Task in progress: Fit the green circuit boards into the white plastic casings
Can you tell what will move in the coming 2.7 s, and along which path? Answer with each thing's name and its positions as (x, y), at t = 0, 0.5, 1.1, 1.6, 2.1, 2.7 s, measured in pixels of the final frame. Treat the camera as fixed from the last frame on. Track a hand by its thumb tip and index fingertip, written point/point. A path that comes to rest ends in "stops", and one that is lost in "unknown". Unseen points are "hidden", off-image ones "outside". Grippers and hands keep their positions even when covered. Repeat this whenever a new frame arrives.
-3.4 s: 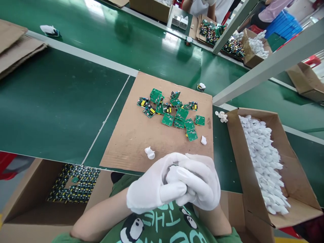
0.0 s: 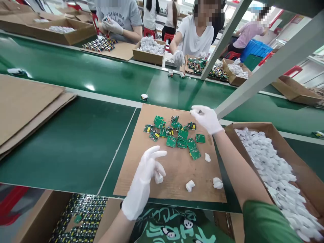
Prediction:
white plastic casing: (190, 185) (197, 185) (216, 185) (221, 190) (203, 180) (198, 191)
green circuit board: (172, 142) (172, 142) (173, 141) (175, 150) (184, 173) (190, 197)
left hand: (154, 155)/(160, 149) (172, 152)/(174, 141) (173, 148)/(176, 137) (176, 154)/(176, 141) (184, 169)/(185, 162) (189, 180)/(196, 193)

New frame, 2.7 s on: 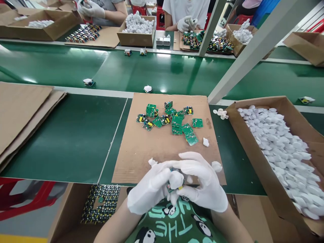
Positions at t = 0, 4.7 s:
white plastic casing: (176, 180) (157, 189)
green circuit board: (175, 184) (160, 192)
left hand: (173, 167)/(183, 179) (174, 201)/(184, 190)

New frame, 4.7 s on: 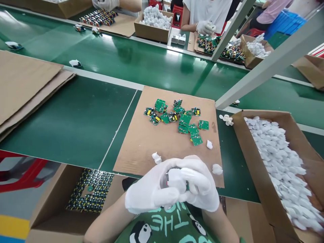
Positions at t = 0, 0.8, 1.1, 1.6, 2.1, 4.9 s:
white plastic casing: (177, 179) (170, 171) (168, 168) hidden hidden (143, 69)
green circuit board: (178, 182) (170, 172) (167, 169) (183, 117) (142, 73) (142, 73)
green circuit board: (165, 118) (165, 118) (165, 118) (165, 118) hidden (164, 148)

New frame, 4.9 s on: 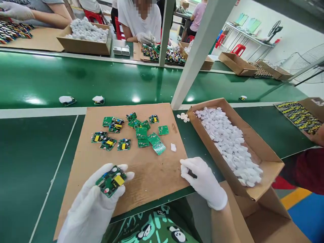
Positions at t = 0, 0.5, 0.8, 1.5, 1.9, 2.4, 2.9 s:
white plastic casing: (185, 169) (168, 180) (160, 184) (147, 184) (139, 193) (135, 202) (132, 209)
green circuit board: (111, 181) (137, 183) (137, 185) (138, 185) (139, 195) (136, 203) (133, 210)
left hand: (102, 182)/(106, 167) (130, 178)/(138, 167) (133, 180)/(142, 169) (141, 182)/(147, 168) (143, 184)/(156, 179) (149, 198)/(153, 198) (139, 208)/(153, 211)
right hand: (187, 171)/(180, 163) (165, 183)/(160, 178) (158, 182)/(156, 183) (149, 191)/(149, 178) (146, 203)/(142, 187) (138, 224)/(139, 193) (142, 222)/(137, 199)

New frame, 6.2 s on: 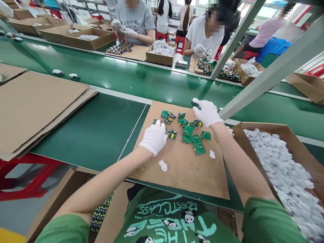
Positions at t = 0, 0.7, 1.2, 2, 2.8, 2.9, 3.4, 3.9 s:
white plastic casing: (195, 101) (162, 93) stops
green circuit board: (195, 105) (162, 95) stops
white plastic casing: (163, 165) (183, 167) (194, 169) (192, 168) (187, 172) (188, 173) (187, 175) (192, 175)
green circuit board: hidden (161, 144) (175, 156) (184, 166) (183, 167) (184, 168) (187, 172) (193, 174)
left hand: (165, 133)/(164, 127) (164, 147)/(162, 138) (182, 164)/(176, 152) (185, 153)/(191, 166) (181, 153)/(187, 173) (182, 153)/(187, 172) (197, 164)/(193, 179) (200, 175)/(202, 190)
right hand: (194, 102)/(190, 102) (179, 167)/(176, 161) (189, 170)/(187, 168) (195, 173)/(191, 165) (193, 177)/(188, 172) (193, 176)/(187, 170) (184, 183)/(187, 169) (198, 190)/(197, 173)

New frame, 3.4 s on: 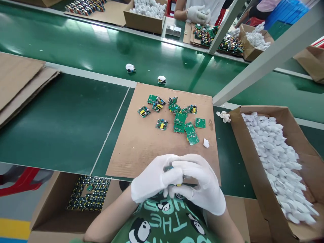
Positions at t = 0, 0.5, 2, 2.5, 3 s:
white plastic casing: (175, 175) (181, 180) (176, 193) (178, 190) (179, 190)
green circuit board: (175, 175) (182, 183) (175, 191) stops
left hand: (187, 164)/(183, 178) (190, 184)/(192, 194) (190, 188)/(186, 202) (191, 213)/(189, 201) (185, 207)/(191, 203)
right hand: (172, 185)/(175, 171) (188, 197)/(187, 178) (180, 204)/(182, 184) (176, 206)/(174, 188) unknown

